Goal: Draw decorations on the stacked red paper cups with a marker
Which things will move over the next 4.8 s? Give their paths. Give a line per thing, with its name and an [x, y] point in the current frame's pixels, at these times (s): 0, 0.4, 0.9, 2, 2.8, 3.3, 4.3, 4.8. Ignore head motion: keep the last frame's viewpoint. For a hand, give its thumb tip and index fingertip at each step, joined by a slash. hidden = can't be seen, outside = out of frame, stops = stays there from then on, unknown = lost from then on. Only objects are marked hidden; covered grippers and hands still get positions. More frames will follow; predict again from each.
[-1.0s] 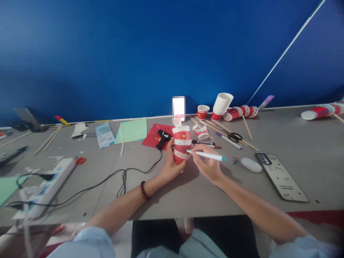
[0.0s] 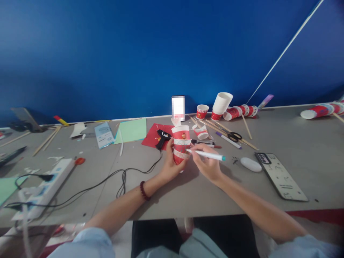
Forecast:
white marker with teal end: [206, 155] [208, 154] [212, 153] [205, 156] [205, 156] [205, 156] [203, 136] [204, 134]
left hand: [187, 159]/[174, 138] [188, 159]/[174, 138] [188, 157]/[172, 137] [189, 158]/[174, 137] [189, 159]/[175, 137] [187, 155]/[176, 139] [186, 146]/[180, 137] [187, 147]/[179, 137]
right hand: [194, 151]/[191, 152] [196, 149]/[193, 150] [198, 147]/[196, 148] [192, 151]/[189, 151] [193, 151]/[190, 150] [192, 152]/[190, 151] [191, 138]/[191, 139] [192, 137]/[191, 139]

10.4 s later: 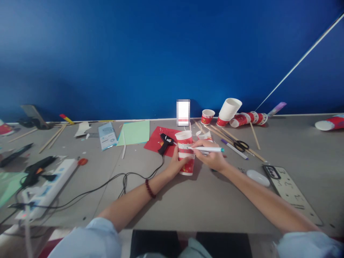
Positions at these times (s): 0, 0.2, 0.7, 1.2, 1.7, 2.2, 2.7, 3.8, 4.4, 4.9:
white marker with teal end: [207, 149] [207, 149] [208, 149] [208, 149] [207, 150] [210, 148] [206, 151] [206, 152] [215, 148] [213, 148]

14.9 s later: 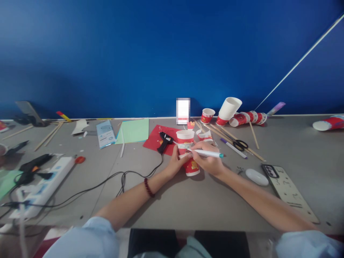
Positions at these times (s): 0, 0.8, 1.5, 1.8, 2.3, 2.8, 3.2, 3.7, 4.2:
white marker with teal end: [206, 153] [208, 150] [209, 150] [208, 151] [212, 148] [209, 149] stops

